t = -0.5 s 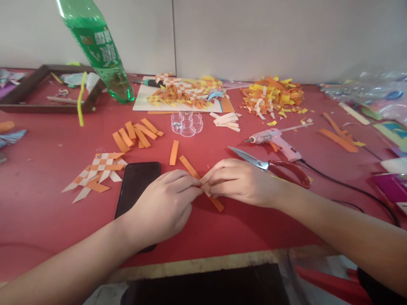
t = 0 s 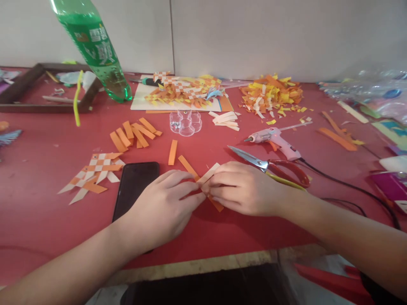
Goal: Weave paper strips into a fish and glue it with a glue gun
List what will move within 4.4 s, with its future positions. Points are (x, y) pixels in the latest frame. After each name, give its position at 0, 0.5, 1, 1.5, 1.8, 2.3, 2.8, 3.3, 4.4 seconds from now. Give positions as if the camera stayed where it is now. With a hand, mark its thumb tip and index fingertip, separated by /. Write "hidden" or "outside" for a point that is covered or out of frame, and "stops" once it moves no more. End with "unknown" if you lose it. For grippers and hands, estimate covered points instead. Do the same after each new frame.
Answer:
orange and cream paper strip weave: (202, 182) (203, 183) (204, 182) (205, 182) (204, 183) (205, 182) (205, 182) (205, 182) (218, 166)
folded cream paper strip: (209, 189) (209, 188) (210, 188) (211, 187) (214, 185) (220, 182) (218, 183) (217, 184) (234, 176)
left hand: (194, 200)/(207, 197) (194, 203)/(205, 196) (191, 208)/(206, 196) (192, 210)/(208, 193) (192, 213)/(207, 199) (193, 213)/(212, 196) (193, 218)/(211, 197) (194, 211)/(209, 196) (195, 190)/(197, 159)
right hand: (213, 196)/(206, 198) (223, 198)/(207, 197) (225, 202)/(208, 194) (224, 198)/(209, 194) (235, 193)/(224, 196) (246, 178)/(240, 180) (242, 184)/(233, 187) (239, 185)/(227, 189) (232, 166)/(228, 170)

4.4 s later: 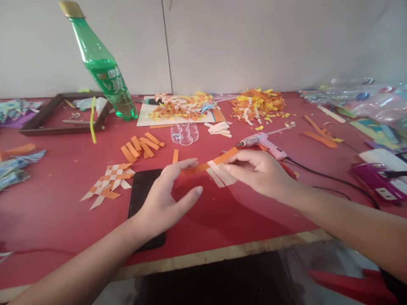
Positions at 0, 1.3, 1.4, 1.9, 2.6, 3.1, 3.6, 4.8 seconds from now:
orange and cream paper strip weave: (214, 167) (205, 182) (205, 183) (201, 186) (205, 189) stops
folded cream paper strip: (227, 174) (215, 179) (215, 181) (212, 188) (213, 190) (218, 197) (217, 199) (201, 190)
left hand: (197, 187)/(196, 163) (196, 190)/(196, 178) (198, 187)/(196, 173) (198, 177)/(192, 168) (203, 185)/(205, 182) (204, 184)/(204, 185) (204, 184)/(202, 175) (205, 190)/(203, 180)
right hand: (225, 166)/(222, 170) (213, 176)/(218, 186) (213, 176)/(219, 187) (214, 180)/(216, 193) (208, 184)/(216, 196) (219, 198)/(216, 197) (211, 182)/(211, 191) (206, 187)/(216, 190)

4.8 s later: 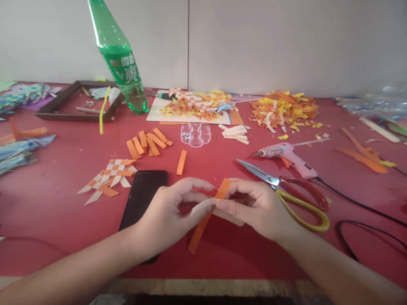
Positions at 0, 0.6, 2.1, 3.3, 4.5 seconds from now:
orange and cream paper strip weave: (213, 208) (214, 212) (200, 187) (211, 197) (209, 195)
folded cream paper strip: (207, 204) (199, 202) (216, 184) (209, 185) (207, 185)
left hand: (212, 205)/(210, 192) (217, 206)/(214, 213) (199, 178)/(196, 184) (218, 238)/(214, 213) (215, 235)/(210, 218)
right hand: (214, 203)/(224, 207) (218, 203)/(225, 213) (217, 206)/(218, 192) (224, 183)/(226, 173) (219, 197)/(222, 197)

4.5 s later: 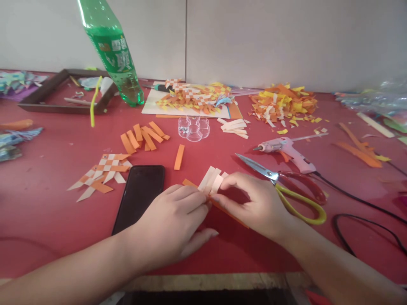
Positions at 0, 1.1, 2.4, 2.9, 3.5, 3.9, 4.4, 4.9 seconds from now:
left hand: (214, 231)/(208, 213) (197, 214)/(210, 211) (202, 208)/(213, 205) (202, 206)/(211, 209) (201, 208)/(209, 208) (202, 209)/(210, 211) (200, 211)/(211, 207) (203, 213)/(214, 207)
right hand: (218, 192)/(221, 192) (233, 200)/(219, 197) (235, 202)/(218, 200) (235, 204)/(218, 203) (235, 204)/(221, 206) (232, 205)/(218, 205) (220, 181)/(211, 184) (178, 153)/(174, 160)

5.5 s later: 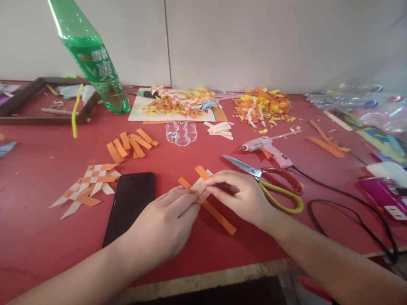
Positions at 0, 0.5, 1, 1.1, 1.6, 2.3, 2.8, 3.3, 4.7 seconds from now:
orange paper strip: (205, 175) (209, 195) (208, 196) (212, 196) (211, 202) stops
right hand: (212, 188)/(205, 180) (215, 191)/(207, 202) (224, 196)/(207, 198) (221, 194)/(208, 199) (213, 192)/(202, 190) (212, 190)/(200, 188) (214, 189)/(202, 188) (213, 190)/(201, 189) (215, 192)/(200, 188)

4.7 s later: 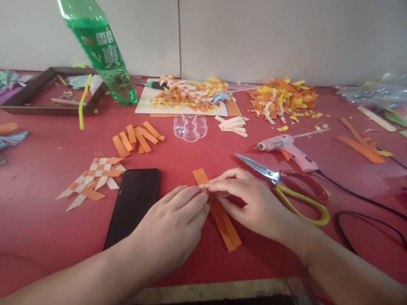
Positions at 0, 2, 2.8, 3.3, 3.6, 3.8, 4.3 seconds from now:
pink glue gun: (286, 142) (265, 168) (257, 173) (246, 172) (252, 163) (282, 135) (274, 143)
right hand: (224, 195)/(208, 189) (271, 184)/(283, 184) (264, 183)/(242, 188) (259, 180)/(241, 184) (274, 168)/(275, 173) (275, 153)/(305, 158) (279, 148)/(281, 156)

